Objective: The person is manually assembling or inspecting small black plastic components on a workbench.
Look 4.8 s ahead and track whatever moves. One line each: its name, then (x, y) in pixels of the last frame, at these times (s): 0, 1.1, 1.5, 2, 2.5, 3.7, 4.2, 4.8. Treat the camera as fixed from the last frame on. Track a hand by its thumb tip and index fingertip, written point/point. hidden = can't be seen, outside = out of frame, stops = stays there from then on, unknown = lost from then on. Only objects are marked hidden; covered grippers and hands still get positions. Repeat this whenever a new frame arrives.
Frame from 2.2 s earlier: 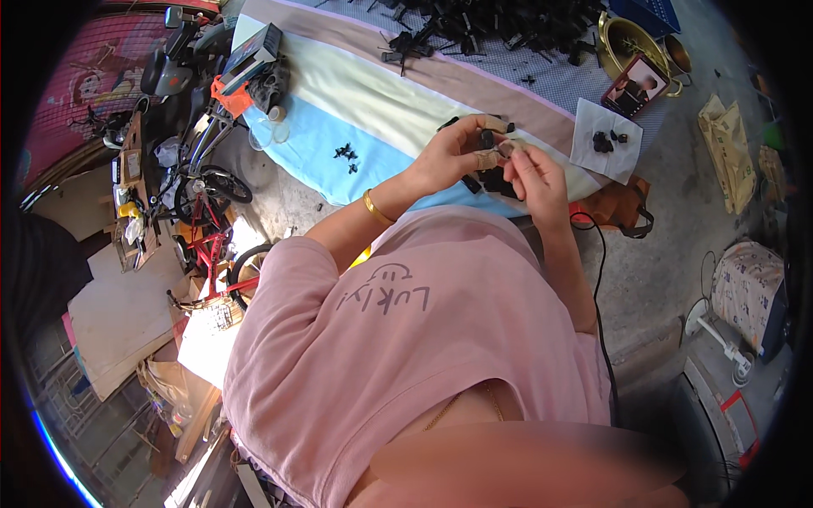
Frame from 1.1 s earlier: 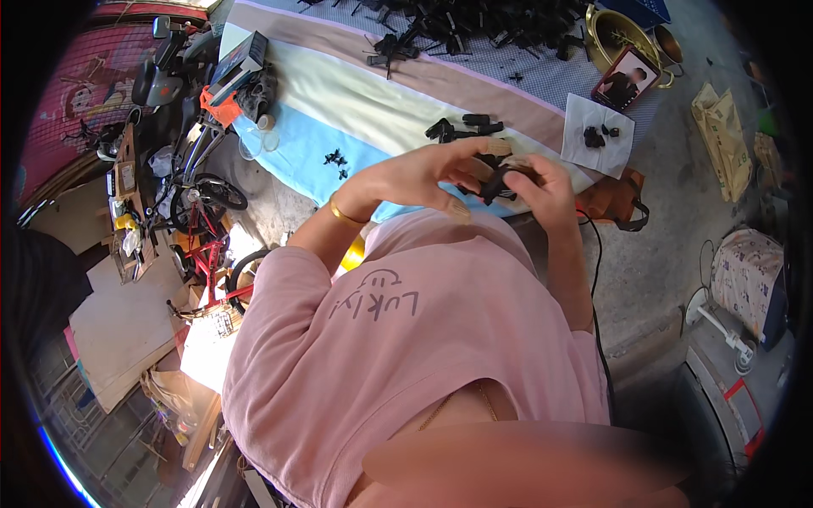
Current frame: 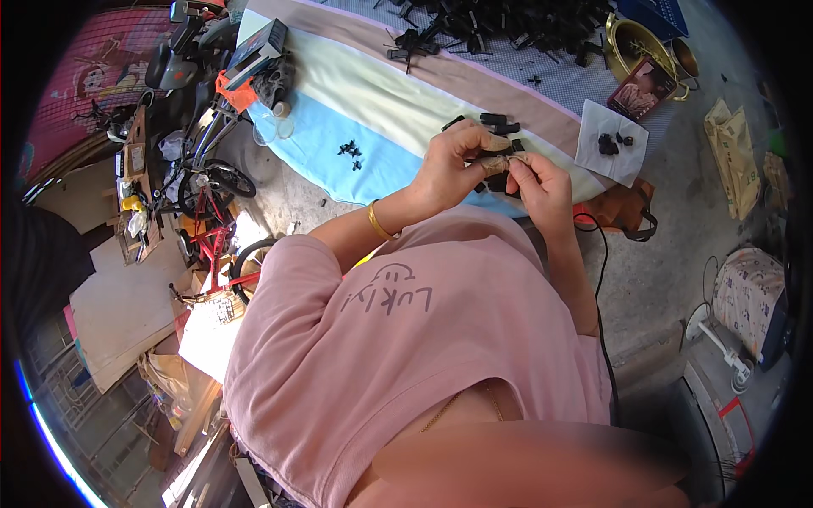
black plastic part: hidden hidden hidden hidden hidden (456, 77) (521, 198) (502, 174)
right hand: (512, 164)/(509, 172) (532, 173)/(526, 175) (528, 174)/(524, 178) (490, 175)/(487, 179) (482, 184)/(481, 188) (521, 181)/(525, 170) (529, 203)/(536, 199) (521, 183)/(515, 185)

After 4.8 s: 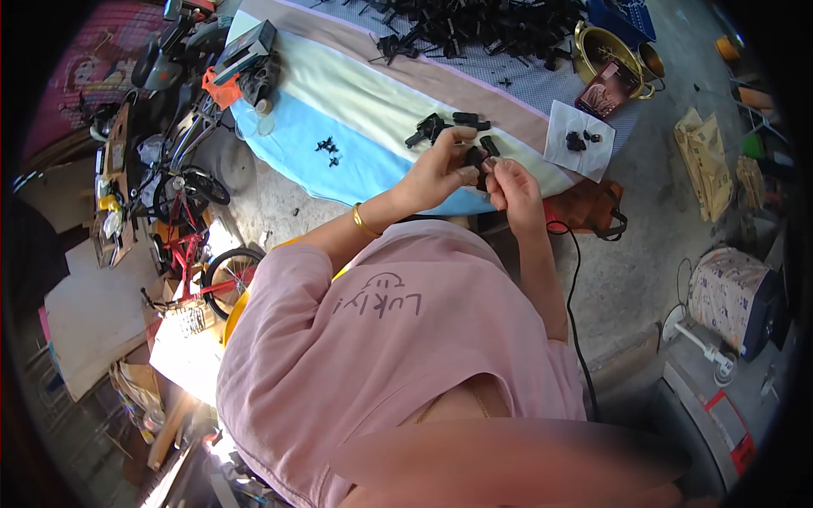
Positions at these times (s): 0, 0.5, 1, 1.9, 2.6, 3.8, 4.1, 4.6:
small metal trimming blade: hidden (437, 137) (430, 138) hidden hidden hidden hidden (464, 125)
black plastic part: (475, 160) (421, 129) (421, 132) (462, 144) (458, 150) hidden hidden hidden
left hand: (476, 174)/(477, 136) (429, 142)/(430, 124) (424, 144)/(424, 123) (470, 162)/(473, 139) (458, 157)/(466, 137) (446, 114)/(453, 100) (456, 134)/(466, 99) (461, 138)/(467, 111)
right hand: (494, 169)/(488, 171) (442, 143)/(435, 149) (436, 146)/(432, 152) (482, 150)/(475, 155) (474, 150)/(472, 153) (452, 130)/(460, 120) (460, 135)/(467, 130) (473, 128)/(464, 129)

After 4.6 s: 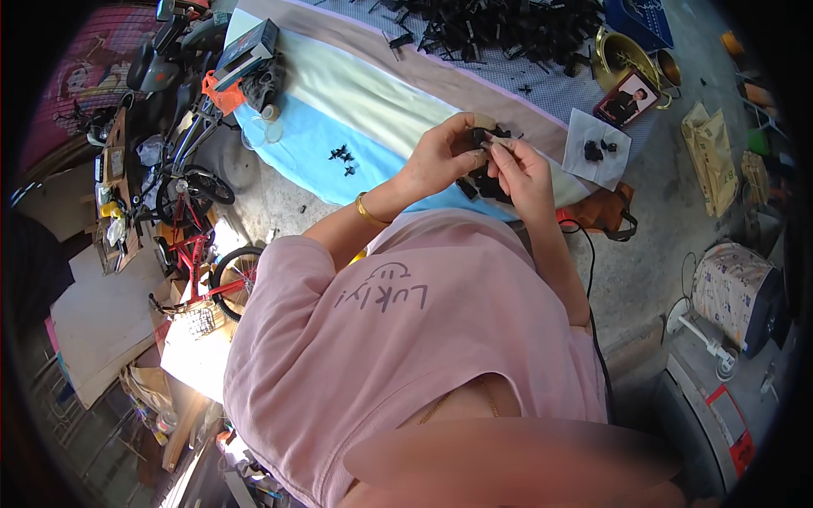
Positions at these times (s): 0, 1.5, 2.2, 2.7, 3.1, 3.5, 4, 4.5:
small metal trimming blade: (488, 144) hidden (493, 151) (486, 152) (528, 145) (494, 151) (496, 152) (487, 147)
black plastic part: (479, 137) (502, 181) (483, 145) (470, 154) (455, 158) hidden hidden hidden
left hand: (485, 158)/(491, 129) (478, 197)/(493, 169) (485, 158)/(486, 137) (480, 159)/(485, 143) (459, 167)/(463, 146) (474, 168)/(473, 128) (489, 162)/(495, 132) (483, 158)/(483, 139)
right hand: (497, 148)/(487, 147) (511, 176)/(508, 166) (505, 154)/(496, 154) (493, 158)/(488, 159) (523, 152)/(528, 143) (505, 155)/(502, 147) (493, 163)/(493, 146) (495, 155)/(487, 161)

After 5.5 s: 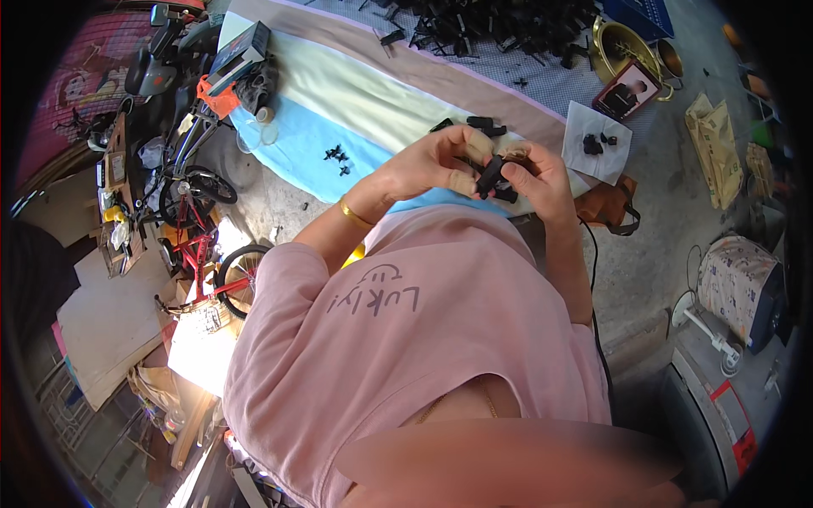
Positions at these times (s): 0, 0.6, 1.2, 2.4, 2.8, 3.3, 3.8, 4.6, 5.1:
black plastic part: (489, 177) (479, 150) (466, 154) hidden hidden hidden hidden hidden hidden
black plastic part: (393, 37) (393, 37) (393, 37) (462, 103) (493, 149) (474, 142) (463, 156) (485, 159) (472, 152)
left hand: (475, 191)/(488, 156) (479, 165)/(478, 148) (477, 162)/(479, 146) (464, 120)/(462, 96) (493, 171)/(502, 134) (486, 153)/(483, 134) (482, 158)/(480, 144) (475, 166)/(489, 137) (481, 170)/(484, 141)
right hand: (505, 166)/(500, 156) (502, 153)/(499, 159) (488, 156)/(490, 174) (474, 157)/(482, 144) (491, 147)/(497, 140) (495, 149)/(487, 156) (492, 155)/(484, 168) (484, 166)/(492, 157) (496, 155)/(485, 155)

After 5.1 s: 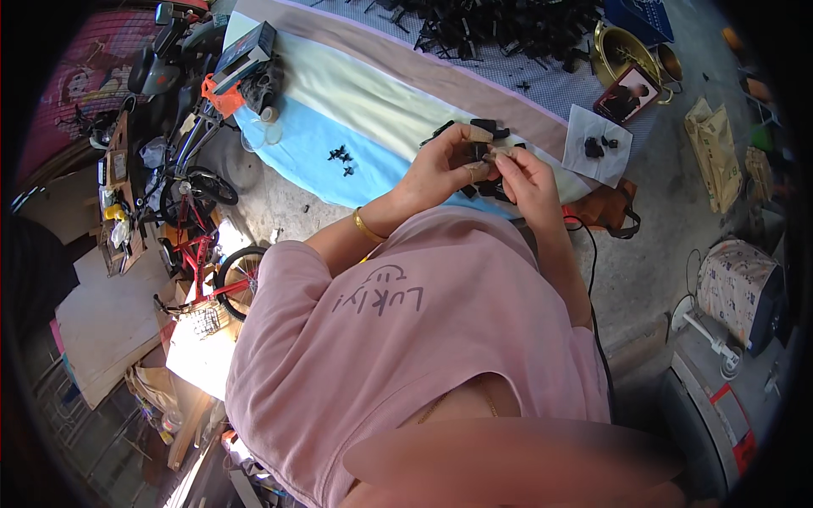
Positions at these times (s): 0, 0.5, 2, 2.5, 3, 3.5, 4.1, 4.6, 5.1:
small metal trimming blade: (490, 154) (488, 154) (515, 133) (504, 143) (492, 154) (491, 158) hidden hidden (488, 155)
black plastic part: hidden hidden (471, 95) (490, 165) (488, 135) (476, 152) (481, 141) (490, 154) (477, 155)
left hand: (485, 170)/(488, 143) (483, 166)/(482, 147) (467, 108)/(474, 98) (480, 166)/(482, 153) (484, 155)/(481, 140) (485, 164)/(486, 151) (474, 126)/(492, 129) (496, 173)/(501, 148) (486, 170)/(486, 153)
right hand: (500, 156)/(489, 156) (495, 163)/(488, 172) (513, 144)/(507, 141) (501, 158)/(500, 145) (508, 157)/(499, 160) (500, 159)/(493, 173) (505, 169)/(512, 155) (511, 154)/(505, 155) (494, 161)/(487, 173)

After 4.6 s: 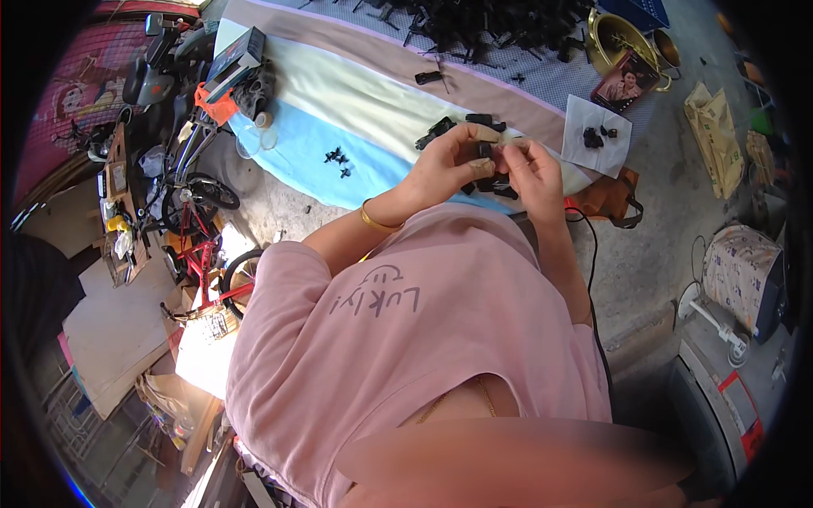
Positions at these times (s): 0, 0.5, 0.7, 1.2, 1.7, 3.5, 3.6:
black plastic part: (485, 150) (472, 151) (466, 153) hidden hidden hidden hidden
black plastic part: (429, 77) (429, 77) (429, 77) (433, 75) (489, 140) (500, 183) (498, 183)
left hand: (492, 169)/(496, 143) (482, 166)/(482, 149) (481, 158)/(478, 148) (432, 80)/(435, 65) (485, 153)/(494, 136) (473, 204)/(499, 158) (473, 200)/(497, 157)
right hand: (507, 149)/(501, 150) (490, 156)/(484, 168) (487, 156)/(482, 161) (492, 162)/(489, 153) (490, 171)/(493, 163) (507, 173)/(504, 161) (506, 172)/(503, 160)

